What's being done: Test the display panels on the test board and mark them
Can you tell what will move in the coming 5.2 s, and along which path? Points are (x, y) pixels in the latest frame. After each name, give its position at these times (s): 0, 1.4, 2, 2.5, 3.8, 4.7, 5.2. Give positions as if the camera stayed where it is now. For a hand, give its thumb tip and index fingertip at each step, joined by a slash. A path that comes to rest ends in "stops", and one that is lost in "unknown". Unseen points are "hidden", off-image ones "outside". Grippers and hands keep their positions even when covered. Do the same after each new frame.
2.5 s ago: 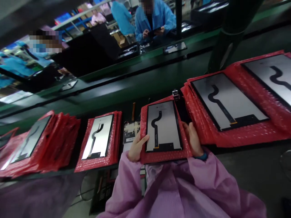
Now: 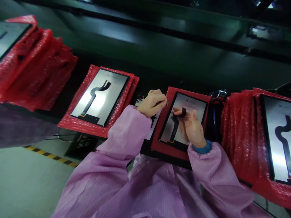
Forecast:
display panel with black ribbon cable: (184, 121) (184, 121) (184, 121) (184, 121) (182, 122) (163, 123) (155, 108)
left hand: (165, 103)/(163, 108) (168, 111)/(165, 115) (168, 111)/(165, 115) (169, 112)/(167, 114) (153, 122)/(155, 118) (162, 109)/(166, 117) (154, 98)/(158, 105)
right hand: (193, 111)/(178, 113) (171, 113)/(172, 118) (171, 113)/(172, 118) (169, 115)/(170, 118) (197, 146)/(198, 138) (172, 162)/(181, 129) (156, 137)/(162, 114)

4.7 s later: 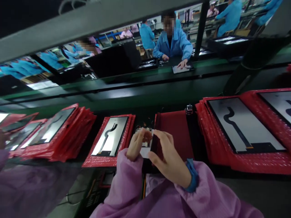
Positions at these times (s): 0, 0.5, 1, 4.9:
display panel with black ribbon cable: (153, 138) (147, 131) (159, 124) (162, 124)
left hand: (146, 128)/(153, 133) (140, 123)/(146, 127) (151, 123)/(158, 119) (146, 126)/(153, 123)
right hand: (151, 151)/(152, 132) (147, 147)/(149, 131) (160, 137)/(166, 121) (165, 123)/(167, 126)

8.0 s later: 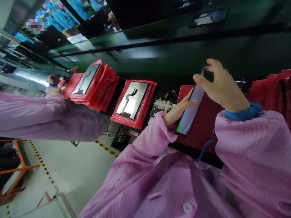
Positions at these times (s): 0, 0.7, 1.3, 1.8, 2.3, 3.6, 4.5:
display panel with black ribbon cable: (193, 103) (199, 106) (207, 112) (201, 113) (200, 112) stops
left hand: (199, 100)/(204, 97) (165, 119)/(167, 113) (176, 131)/(178, 117) (173, 125)/(177, 113) (175, 101)/(178, 97) (177, 105)/(177, 108) (174, 118)/(172, 106)
right hand: (196, 77)/(204, 62) (203, 80)/(210, 62) (212, 92)/(220, 79) (221, 100)/(224, 93) (187, 105)/(192, 108) (179, 108)/(179, 110) (206, 97)/(209, 92)

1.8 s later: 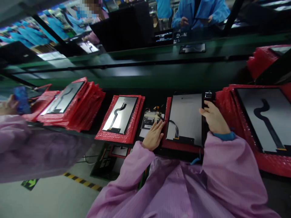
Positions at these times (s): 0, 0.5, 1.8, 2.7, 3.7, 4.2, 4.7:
orange test flex cable: (158, 108) (163, 105) hidden (157, 101) stops
left hand: (163, 133)/(166, 122) (163, 111)/(165, 107) (165, 115)/(165, 118) (164, 126)/(161, 116) (170, 139)/(171, 130) (166, 130)/(158, 120) unknown
right hand: (198, 107)/(199, 101) (173, 113)/(177, 115) (167, 117)/(167, 118) (187, 106)/(189, 102) (197, 102)/(198, 102) (201, 97)/(199, 102) (194, 99)/(191, 97)

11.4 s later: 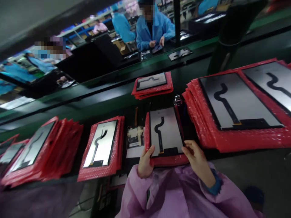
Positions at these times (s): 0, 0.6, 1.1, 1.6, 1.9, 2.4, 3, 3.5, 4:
blue marker pen: hidden hidden (189, 152) (183, 147) (180, 144) (182, 146) (286, 115) outside (221, 158)
small blue pen cap: hidden hidden (169, 159) (156, 155) (156, 147) (157, 146) (156, 149) (157, 148) (168, 159)
left hand: (153, 146)/(153, 145) (158, 152)/(151, 142) (174, 160)/(168, 147) (155, 155)/(160, 158) (157, 148)/(160, 146) (157, 147)/(160, 145) (158, 148)/(159, 146) (158, 147)/(158, 146) (168, 160)/(173, 156)
right hand: (182, 148)/(183, 145) (183, 119)/(186, 108) (177, 152)/(177, 154) unknown

